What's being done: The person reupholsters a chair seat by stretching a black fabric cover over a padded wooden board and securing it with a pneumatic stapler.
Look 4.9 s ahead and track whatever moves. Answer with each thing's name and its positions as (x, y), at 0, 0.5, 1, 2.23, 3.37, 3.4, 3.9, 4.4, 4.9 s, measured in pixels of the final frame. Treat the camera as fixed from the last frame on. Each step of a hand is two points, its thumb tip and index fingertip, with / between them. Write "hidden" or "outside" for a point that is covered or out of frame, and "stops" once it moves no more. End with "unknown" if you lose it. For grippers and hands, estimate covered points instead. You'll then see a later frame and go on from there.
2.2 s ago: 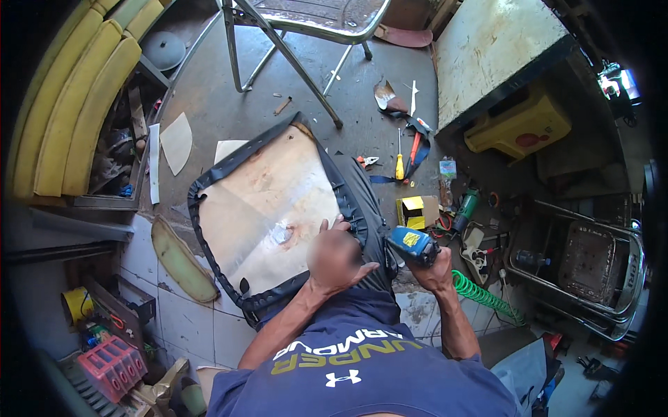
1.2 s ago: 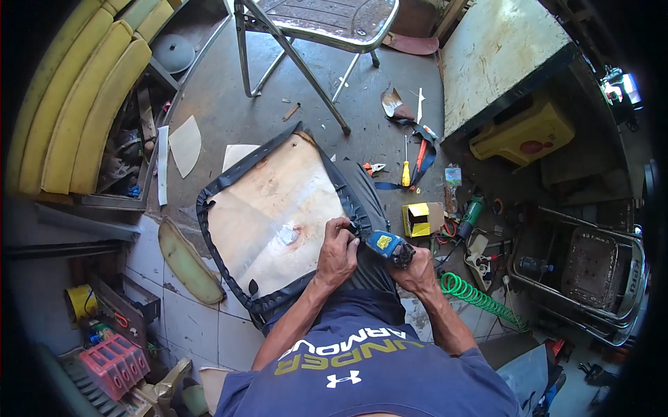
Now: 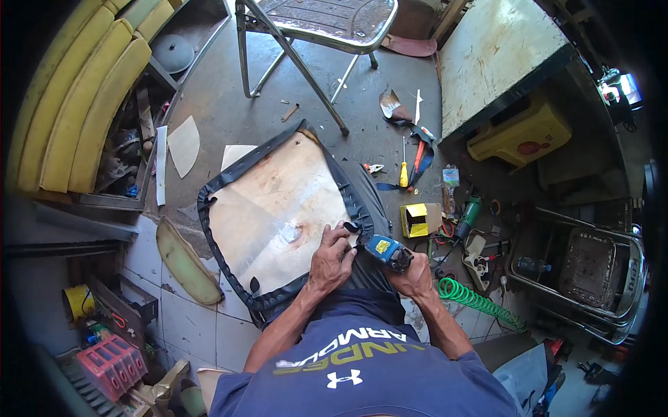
wooden seat board with black cover: (280, 219) (277, 217) (268, 178) stops
blue pneumatic stapler: (386, 251) (417, 256) (447, 278) (412, 236) (397, 230) (401, 235) (416, 242) (419, 239) (418, 237)
left hand: (354, 252)/(350, 250) (352, 246)/(347, 244) (391, 273)/(401, 254) (387, 280)/(377, 283) (399, 267)/(392, 274) (398, 268)/(391, 275) (390, 275)/(387, 283) (389, 271)/(386, 276) (386, 268)/(384, 273)
right hand: (385, 266)/(390, 254) (403, 267)/(410, 264) (431, 290)/(435, 295) (432, 238)/(428, 235) (408, 250)/(416, 235) (406, 253)/(413, 239) (392, 269)/(393, 256) (386, 262)/(389, 256) (385, 258)/(389, 254)

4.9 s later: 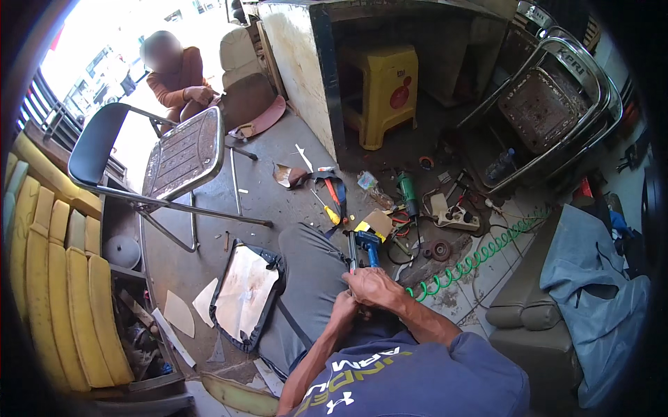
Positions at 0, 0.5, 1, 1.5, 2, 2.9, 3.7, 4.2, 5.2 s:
wooden seat board with black cover: (245, 295) (245, 295) (245, 295) (245, 295) (245, 295) (245, 295) (245, 295) (245, 295) (274, 283)
blue pneumatic stapler: (364, 250) (365, 250) (366, 261) (373, 261) (375, 258) (370, 259) (367, 269) (395, 211) (375, 227)
dark red round can: (449, 144) (449, 144) (449, 144) (451, 142) (434, 186) (436, 191) stops
strip of metal staples: hidden hidden hidden hidden hidden (445, 177) (358, 241) hidden hidden
left hand: (364, 292)/(367, 296) (362, 292)/(364, 299) (372, 297)/(365, 308) (375, 300)/(369, 313) (375, 292)/(371, 303) (375, 293)/(368, 305) (380, 302)/(366, 308) (371, 279)/(365, 279) (320, 277)/(313, 276)
right hand: (352, 287)/(353, 282) (350, 287)/(351, 281) (409, 172)/(411, 167) (446, 159)/(449, 147) (437, 210)/(437, 210) (440, 180)/(442, 176) (368, 254)/(360, 249) (406, 198)/(403, 217) (380, 236)/(379, 241)

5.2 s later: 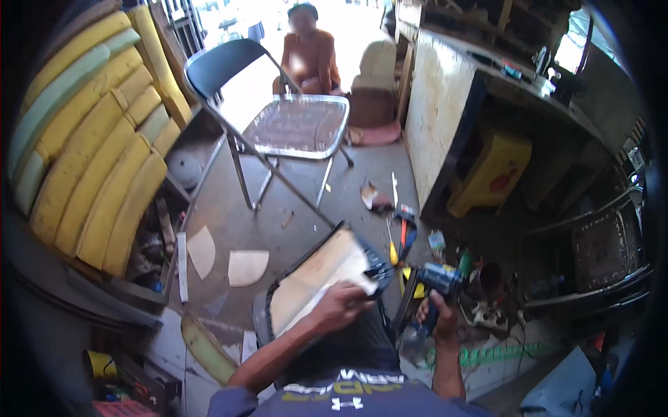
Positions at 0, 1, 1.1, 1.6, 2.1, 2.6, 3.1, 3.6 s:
blue pneumatic stapler: (433, 286) (406, 299) (408, 300) (403, 310) (396, 316) (389, 323) (380, 330) (425, 310)
left hand: (366, 302)/(360, 298) (372, 298)/(367, 299) (370, 297)/(365, 299) (376, 307)/(371, 306) (368, 313)/(363, 313) (357, 320)/(354, 318) (347, 313)/(347, 311) (377, 311)/(372, 281)
right hand: (433, 295)/(429, 299) (407, 312)/(410, 303) (408, 312)/(410, 304) (402, 324)/(405, 318) (394, 331)/(399, 324) (385, 336)/(389, 325) (380, 344)/(383, 332) (419, 323)/(426, 314)

